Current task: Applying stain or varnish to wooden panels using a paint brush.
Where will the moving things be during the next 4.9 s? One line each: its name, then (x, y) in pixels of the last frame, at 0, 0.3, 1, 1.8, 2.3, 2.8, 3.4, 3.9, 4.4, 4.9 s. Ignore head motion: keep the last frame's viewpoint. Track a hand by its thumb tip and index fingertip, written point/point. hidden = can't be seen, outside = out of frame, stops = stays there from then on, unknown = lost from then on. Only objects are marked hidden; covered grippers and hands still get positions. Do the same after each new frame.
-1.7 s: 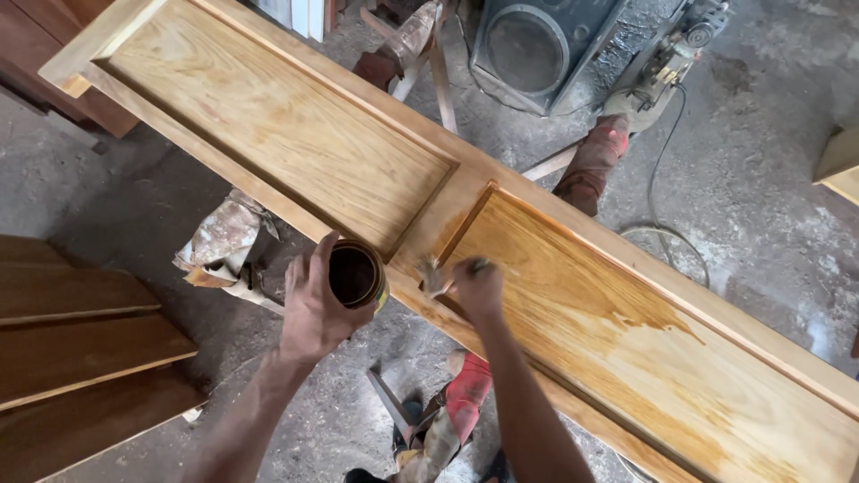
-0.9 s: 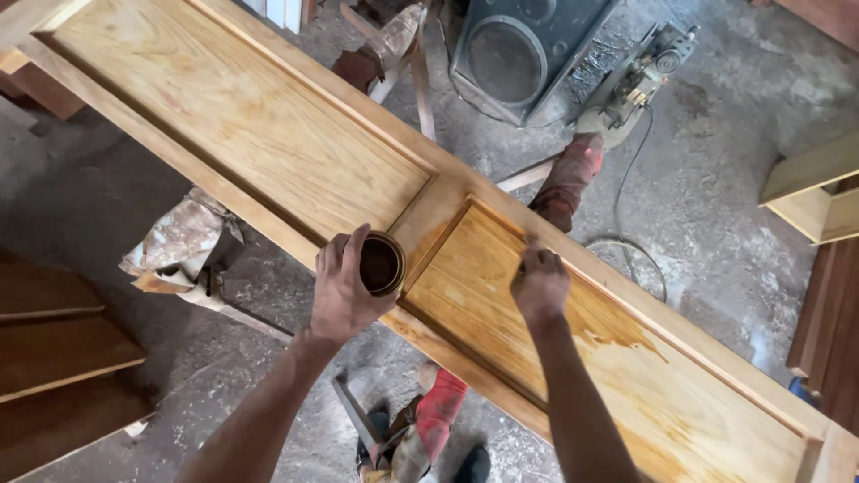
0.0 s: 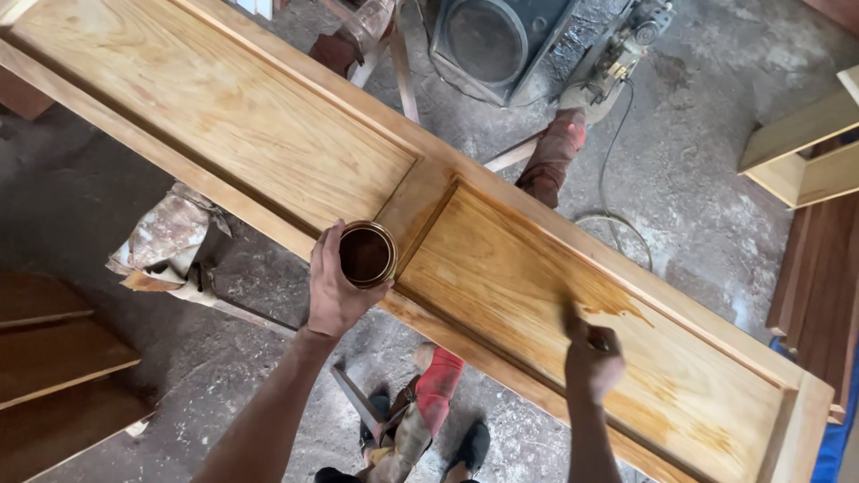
open tin of wood stain: (365, 255) (388, 269) (564, 387) (692, 446) (655, 453) (619, 441) (561, 424) (566, 413) (576, 411) (574, 414)
paint brush: (580, 326) (467, 322) (710, 427) outside (642, 421) (615, 395) (640, 365) (746, 397) (735, 361) (530, 241)
left hand: (386, 282)/(337, 221) (406, 297)/(365, 235) (570, 407)/(565, 352) (683, 470)/(702, 412) (657, 481)/(657, 412) (619, 466)/(620, 401) (565, 451)/(559, 388) (571, 445)/(561, 377) (583, 441)/(573, 373) (584, 442)/(566, 379)
right hand: (573, 323)/(576, 328) (479, 333)/(482, 327) (709, 421)/(710, 414) outside (647, 434)/(656, 420) (624, 406)/(628, 397) (643, 379)/(650, 379) (723, 381)/(714, 389) (723, 357)/(719, 352) (530, 254)/(525, 248)

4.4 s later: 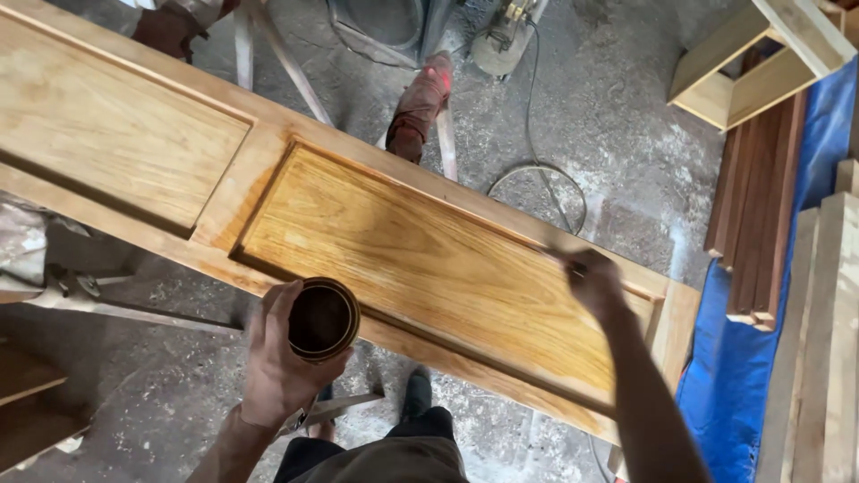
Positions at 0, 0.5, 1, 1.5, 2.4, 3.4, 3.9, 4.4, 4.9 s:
open tin of wood stain: (321, 319) (318, 322) (314, 326) (331, 321) (455, 331) (419, 341) (335, 343) (309, 343) (369, 379)
paint brush: (569, 262) (362, 179) (514, 257) (571, 269) (633, 403) (625, 403) (397, 322) (601, 399) (610, 461)
left hand: (347, 350)/(296, 280) (347, 350)/(289, 288) (344, 352)/(288, 288) (354, 357)/(311, 283) (461, 366)/(452, 292) (423, 375)/(413, 304) (354, 377)/(317, 306) (330, 368)/(288, 304) (375, 406)/(360, 337)
right hand: (559, 260)/(555, 256) (366, 192)/(358, 186) (501, 269)/(494, 256) (568, 267)/(565, 265) (646, 390)/(644, 395) (615, 400)/(618, 401) (403, 323)/(403, 320) (594, 395)/(596, 399) (601, 462)/(596, 455)

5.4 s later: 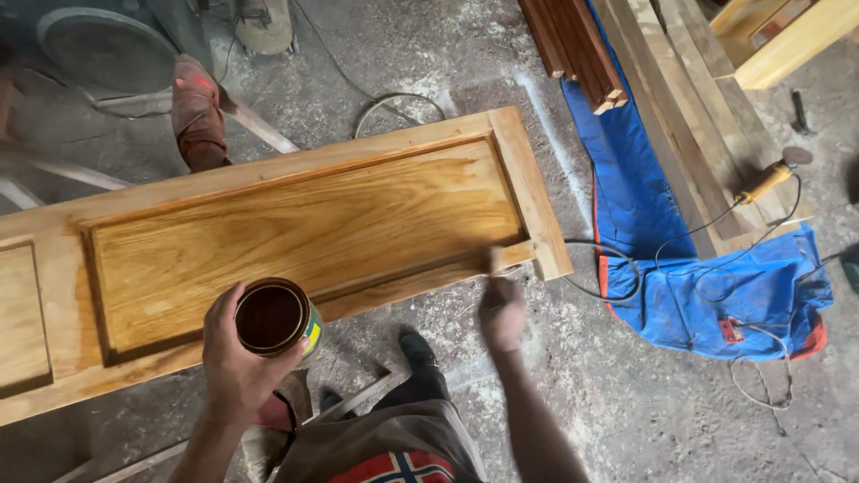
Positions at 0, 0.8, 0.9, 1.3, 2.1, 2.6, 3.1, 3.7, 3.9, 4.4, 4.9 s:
open tin of wood stain: (277, 319) (276, 348) (281, 342) (318, 307) (379, 200) (394, 180) (397, 178) (368, 193) (368, 202) (347, 220) (360, 219)
paint brush: (495, 274) (543, 300) (539, 287) (564, 271) (596, 183) (417, 161) (466, 174) (575, 193) (566, 151) (551, 95) (551, 76)
left hand: (299, 338)/(238, 283) (298, 365)/(234, 307) (303, 363)/(241, 306) (338, 323)/(282, 268) (405, 221)/(357, 173) (418, 200)/(373, 154) (417, 198)/(377, 150) (398, 217)/(339, 165) (396, 222)/(331, 176) (378, 241)/(303, 199) (387, 240)/(321, 194)
right hand: (493, 286)/(488, 288) (537, 301)/(533, 297) (550, 292)/(548, 289) (567, 272)/(568, 263) (599, 185)/(599, 177) (411, 160)/(417, 152) (475, 166)/(476, 158) (585, 191)/(579, 185) (570, 148)/(565, 143) (554, 100)/(552, 93) (558, 90)/(555, 80)

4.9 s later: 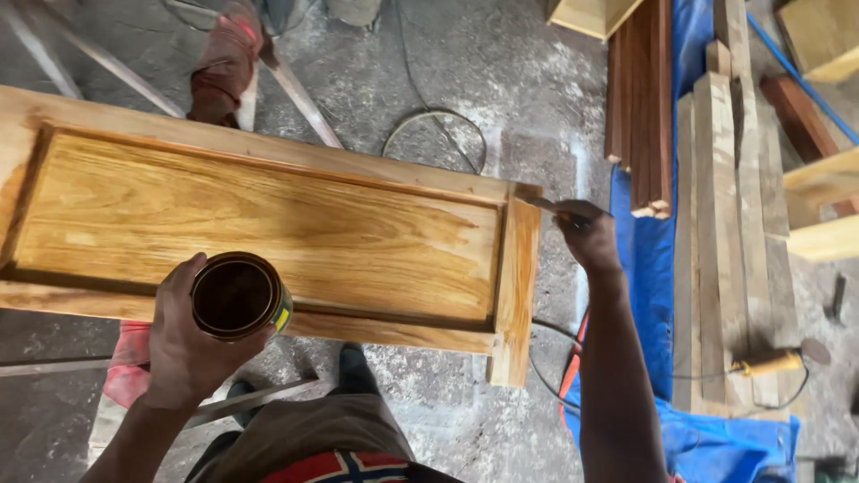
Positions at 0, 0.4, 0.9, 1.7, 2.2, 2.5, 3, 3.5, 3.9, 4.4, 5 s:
open tin of wood stain: (239, 297) (270, 315) (250, 368) (176, 399) (127, 392) (119, 383) (122, 371) (150, 336) (148, 323) (118, 336) (95, 327)
paint brush: (553, 208) (524, 423) (491, 460) (461, 393) (477, 400) (431, 364) (499, 238) (438, 286) (343, 231) (360, 215) (427, 193)
left hand: (265, 327)/(197, 258) (289, 349)/(241, 275) (265, 397)/(221, 317) (199, 424)/(141, 351) (156, 418)/(81, 350) (152, 409)/(71, 339) (163, 400)/(74, 327) (187, 367)/(102, 293) (184, 360)/(98, 283) (166, 363)/(61, 298) (143, 357)/(34, 287)
right hand: (554, 224)/(555, 214) (538, 430)/(536, 422) (496, 471)/(493, 458) (420, 412)/(430, 404) (475, 407)/(478, 404) (427, 358)/(430, 357) (502, 231)/(500, 235) (432, 282)/(432, 282) (364, 239)/(363, 230) (373, 214)/(375, 213) (423, 187)/(434, 190)

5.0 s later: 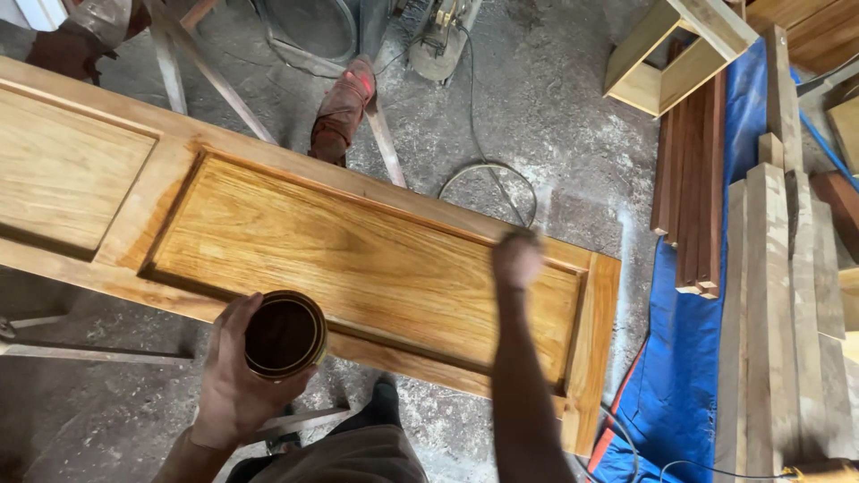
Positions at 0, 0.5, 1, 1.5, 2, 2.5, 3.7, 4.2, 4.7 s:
open tin of wood stain: (285, 335) (278, 330) (241, 330) (156, 349) (69, 339) (16, 336) outside outside outside
paint brush: (521, 239) (589, 260) (480, 221) (299, 181) (322, 199) (358, 182) (140, 227) (162, 317) (348, 375)
left hand: (311, 367)/(253, 295) (305, 362)/(245, 290) (274, 357)/(201, 293) (197, 375)/(110, 313) (128, 362)/(12, 308) (73, 364)/outside outside outside outside
right hand: (519, 233)/(527, 236) (573, 249)/(572, 258) (476, 213)/(478, 223) (318, 185)/(324, 180) (313, 205)/(321, 190) (329, 182)/(345, 189) (144, 215)/(135, 211) (146, 306)/(148, 307) (347, 389)/(348, 384)

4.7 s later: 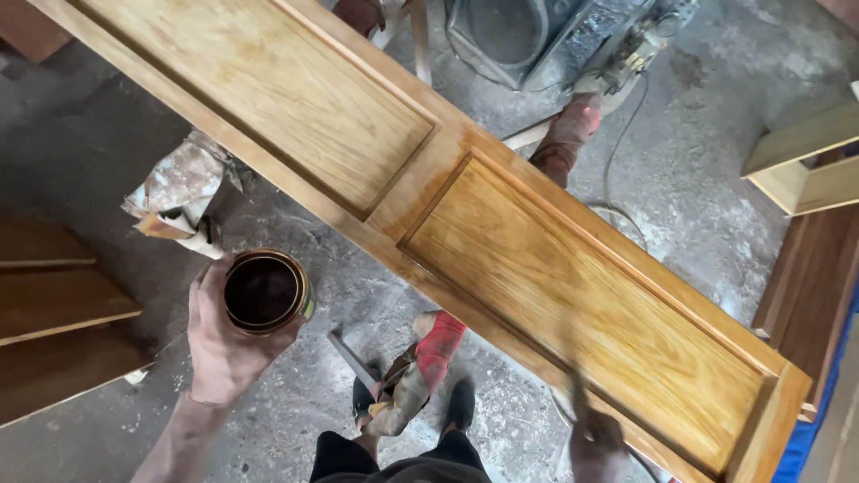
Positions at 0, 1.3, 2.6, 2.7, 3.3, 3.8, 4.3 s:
open tin of wood stain: (266, 291) (378, 433) outside outside outside outside outside
paint brush: (580, 396) (627, 400) outside (642, 482) (547, 405) (412, 284) (307, 193)
left hand: (297, 312)/(228, 256) (401, 449)/(341, 413) outside outside outside outside (98, 44)/outside
right hand: (576, 409)/(580, 404) (627, 395)/(629, 394) outside (640, 472)/(644, 476) (569, 416)/(567, 415) (408, 279)/(412, 274) (299, 180)/(310, 183)

